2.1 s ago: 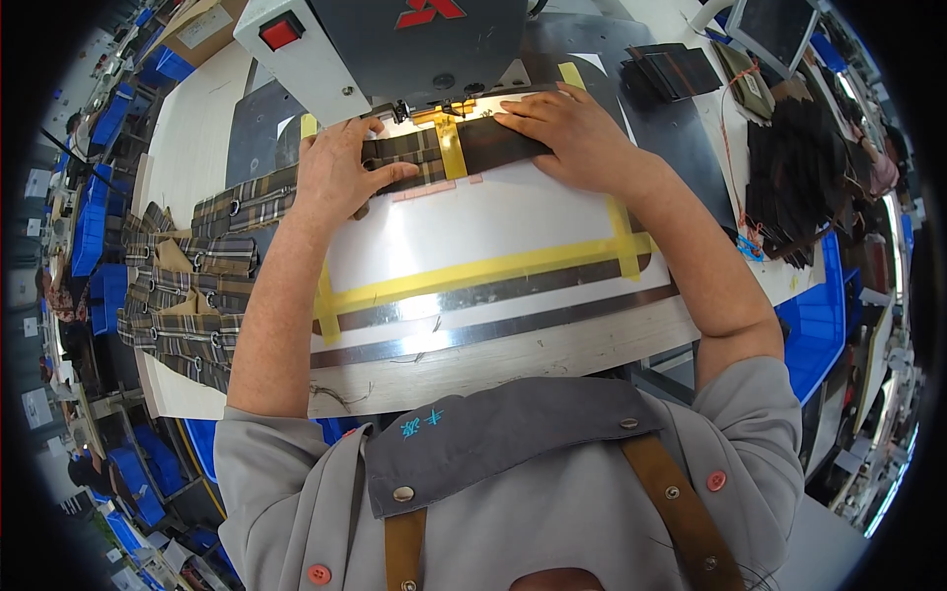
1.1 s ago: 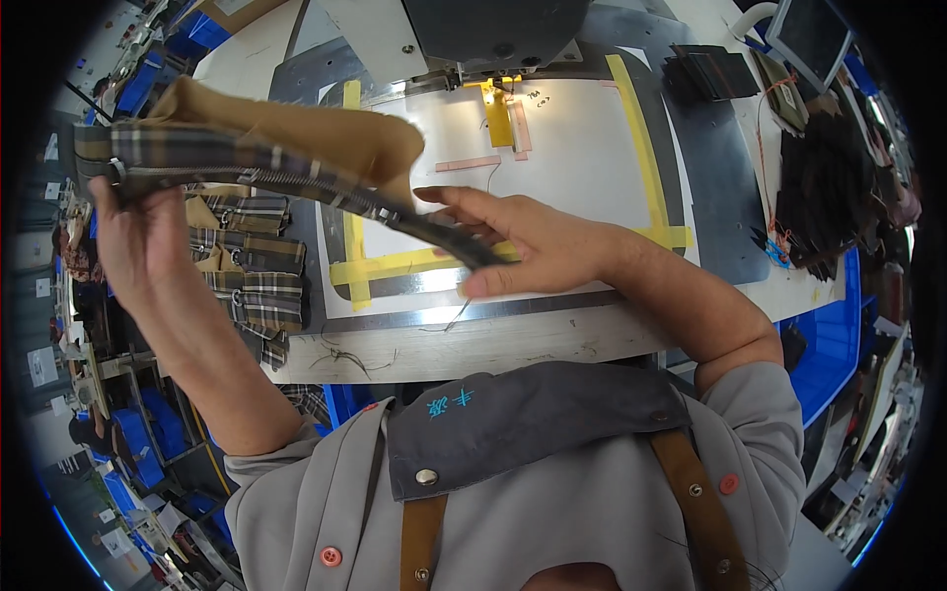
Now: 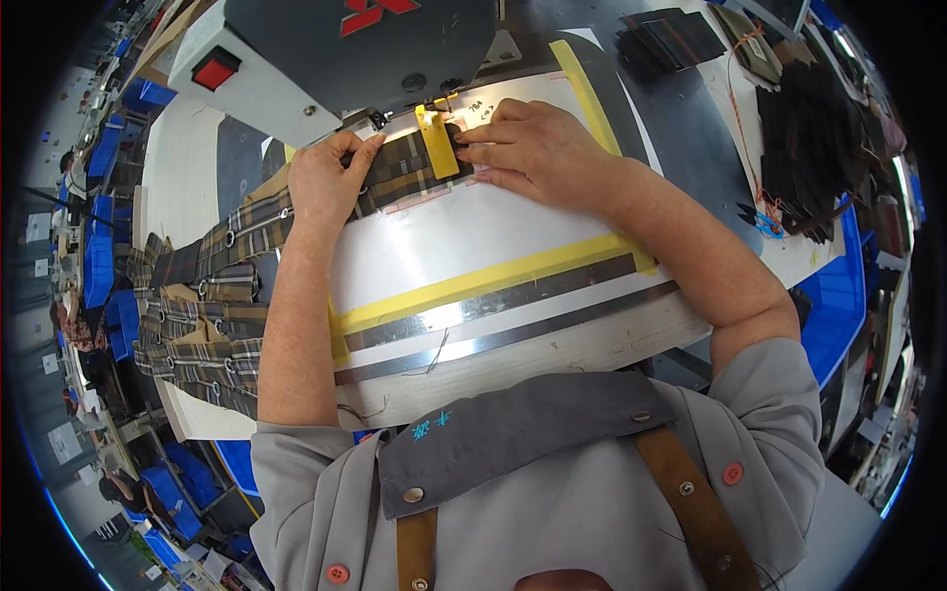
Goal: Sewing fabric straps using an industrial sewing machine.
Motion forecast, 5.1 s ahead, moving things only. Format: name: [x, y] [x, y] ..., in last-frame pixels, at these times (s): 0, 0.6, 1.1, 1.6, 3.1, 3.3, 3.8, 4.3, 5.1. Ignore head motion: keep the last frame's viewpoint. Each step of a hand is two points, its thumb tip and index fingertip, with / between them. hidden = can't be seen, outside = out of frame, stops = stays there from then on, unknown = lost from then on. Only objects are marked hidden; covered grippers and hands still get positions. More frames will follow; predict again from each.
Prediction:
plaid fabric strap with metal rings: [269, 219] [267, 217] [279, 211] [279, 213] [217, 181] [306, 179] [323, 262] [327, 227] [373, 189]
left hand: [379, 139]/[362, 157] [376, 142]/[361, 151] [417, 192]/[415, 157] [408, 183]/[407, 157] [134, 198]/[164, 168] [206, 205]/[216, 165] [313, 268]/[301, 226] [371, 267]/[380, 237] [472, 231]/[485, 216]
right hand: [480, 182]/[467, 157] [476, 182]/[466, 156] [486, 174]/[473, 160] [484, 171]/[477, 160] [483, 237]/[480, 239] [469, 433]/[390, 358] [505, 192]/[438, 137] [525, 134]/[502, 91] [600, 71]/[580, 46]

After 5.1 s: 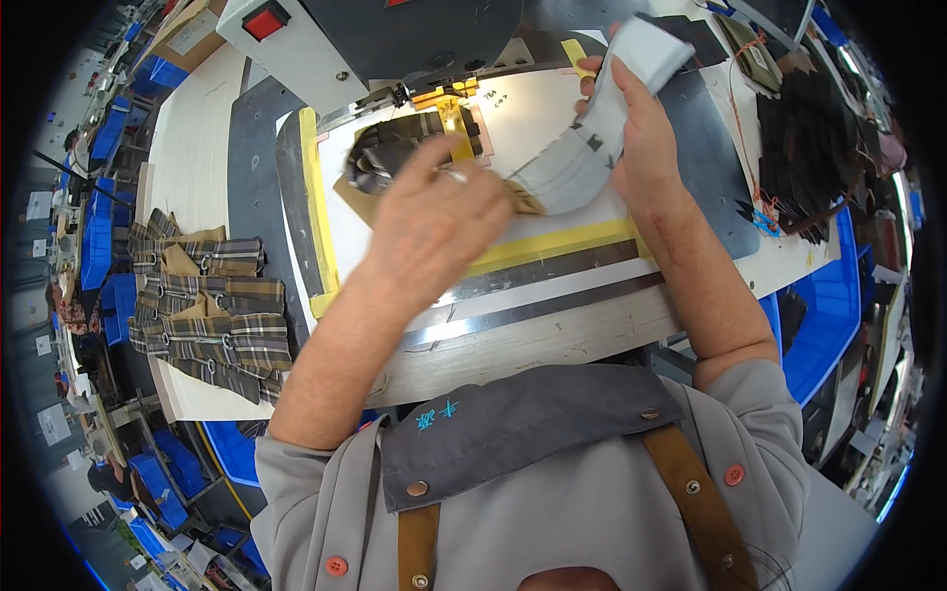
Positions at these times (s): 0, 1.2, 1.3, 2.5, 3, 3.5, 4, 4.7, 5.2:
plaid fabric strap with metal rings: [388, 165] [474, 189] [474, 188] [486, 199] [486, 196] [485, 196] [484, 197] [491, 194] [482, 164]
left hand: [483, 210]/[496, 196] [491, 229]/[468, 161] [491, 230]/[470, 162] [491, 227]/[474, 159] [495, 231]/[472, 163] [495, 230]/[475, 158] [494, 229]/[473, 162] [493, 220]/[483, 155] [483, 195]/[470, 132]
right hand: [610, 67]/[591, 45] [508, 155]/[481, 128] [508, 153]/[482, 127] [506, 153]/[480, 131] [502, 153]/[482, 128] [498, 154]/[483, 131] [507, 153]/[486, 132] [506, 144]/[494, 126] [500, 121]/[492, 106]

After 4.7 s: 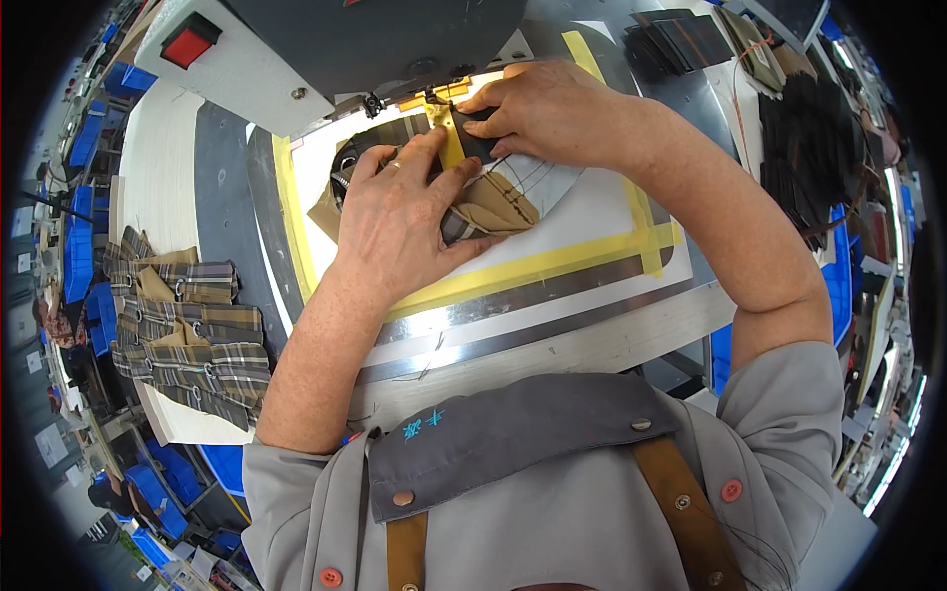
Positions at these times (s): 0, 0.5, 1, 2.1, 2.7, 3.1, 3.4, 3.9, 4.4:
plaid fabric strap with metal rings: [481, 204] [470, 169] [465, 144] [411, 162] [595, 300] [690, 327] [812, 311] hidden hidden
left hand: [483, 234]/[472, 163] [471, 205]/[457, 136] [444, 187]/[443, 144] [431, 261]/[419, 252] [511, 311]/[510, 254] [627, 381]/[651, 352] [562, 328]/[577, 282] [254, 281]/[251, 265] [209, 311]/[186, 284]
right hand: [496, 148]/[484, 127] [490, 121]/[481, 105] [481, 105]/[471, 86] [512, 157]/[472, 112] [670, 333]/[636, 267] [769, 346]/[791, 295] [871, 347]/[886, 314] [801, 269]/[823, 253] [507, 254]/[485, 240]

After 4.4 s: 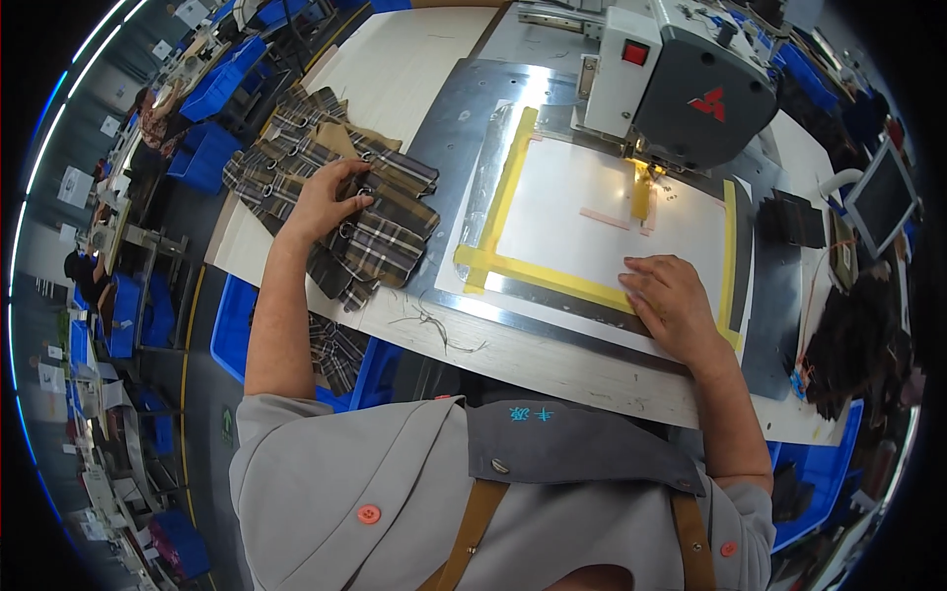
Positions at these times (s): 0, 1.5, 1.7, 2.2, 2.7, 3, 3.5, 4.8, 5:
plaid fabric strap with metal rings: [352, 186] [428, 184] [533, 232] [494, 199] [476, 167] [492, 156] [516, 163] stops
left hand: [367, 199]/[365, 166] [437, 137]/[415, 155] [553, 202]/[530, 206] [559, 221]/[522, 215] [584, 185]/[553, 181] [590, 180]/[557, 179] [598, 212]/[606, 193] [593, 206]/[600, 202] [592, 206]/[598, 202]
right hand: [636, 299]/[629, 281] [597, 272]/[597, 244] [591, 267]/[600, 217] [613, 261]/[611, 235] [639, 247]/[639, 230] [639, 243]/[640, 223] [639, 246]/[640, 227] [647, 238]/[645, 225] [647, 238]/[646, 228]

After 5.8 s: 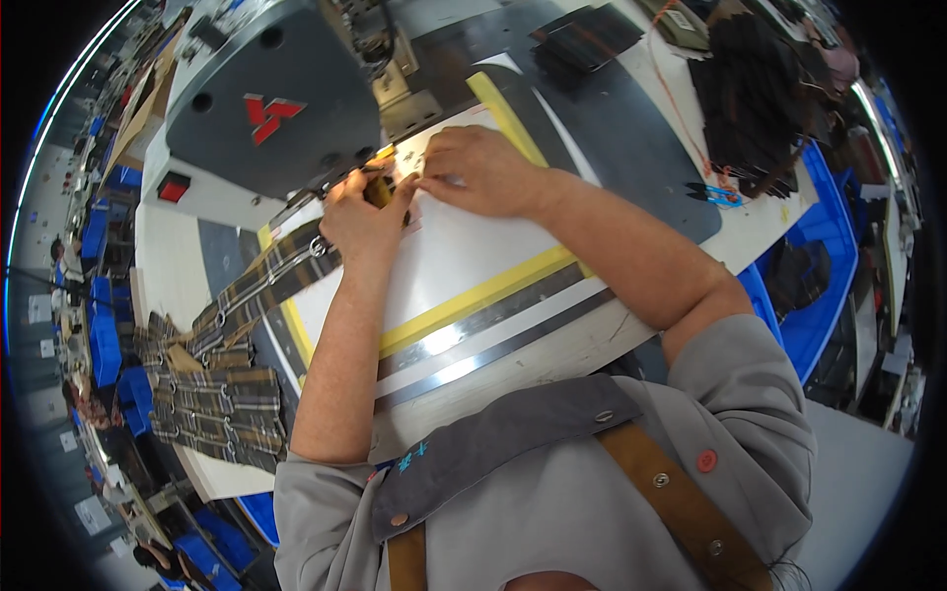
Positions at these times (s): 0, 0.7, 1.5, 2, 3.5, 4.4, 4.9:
dark rectangular fabric piece: hidden [584, 38] [460, 220] [444, 187] [434, 187] [434, 185] [408, 190]
left hand: [406, 177]/[374, 174] [352, 196]/[346, 196] [396, 233]/[408, 222] [400, 235]/[376, 194] [424, 261]/[405, 211] [423, 267]/[412, 213] [410, 273]/[394, 215]
right hand: [429, 185]/[440, 177] [586, 66]/[593, 66] [442, 250]/[427, 244] [473, 187]/[422, 190] [444, 180]/[408, 184] [443, 182]/[418, 185] [417, 191]/[405, 194]

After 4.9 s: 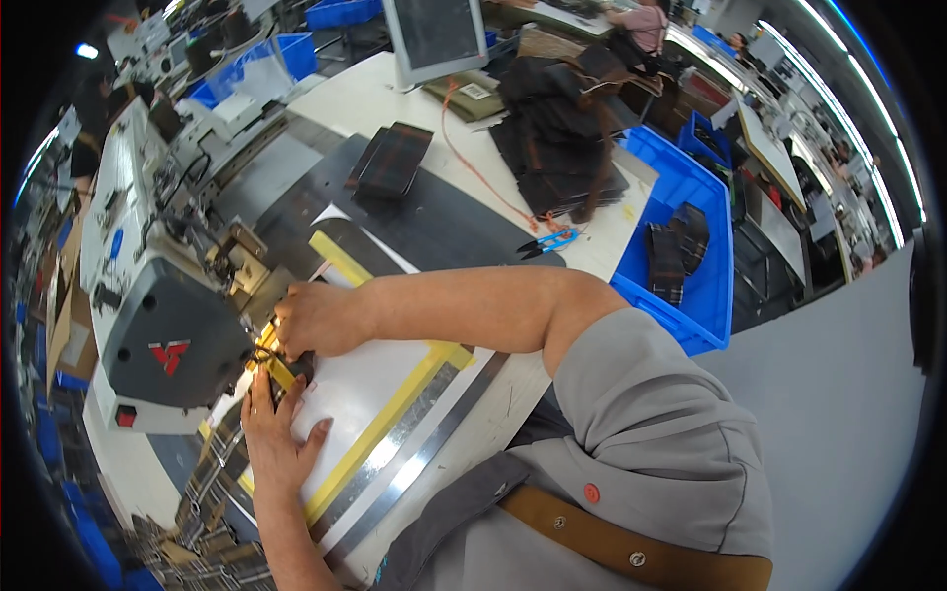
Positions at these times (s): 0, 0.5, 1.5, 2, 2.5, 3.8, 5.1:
plaid fabric strap with metal rings: [222, 461] [214, 461] [202, 478] [222, 495] [167, 578] [237, 506] [219, 484]
dark rectangular fabric piece: [300, 355] [290, 343] [283, 347] [319, 351] hidden [178, 555] [171, 538]
left hand: [328, 423]/[297, 380] [318, 413]/[275, 376] [240, 408]/[228, 401] [288, 434]/[256, 434] unknown
right hand: [307, 353]/[300, 358] [294, 342]/[288, 346] [296, 346]/[277, 352] [352, 348]/[310, 330] [374, 430]/[326, 394] [330, 394]/[317, 388] [324, 382]/[319, 373]

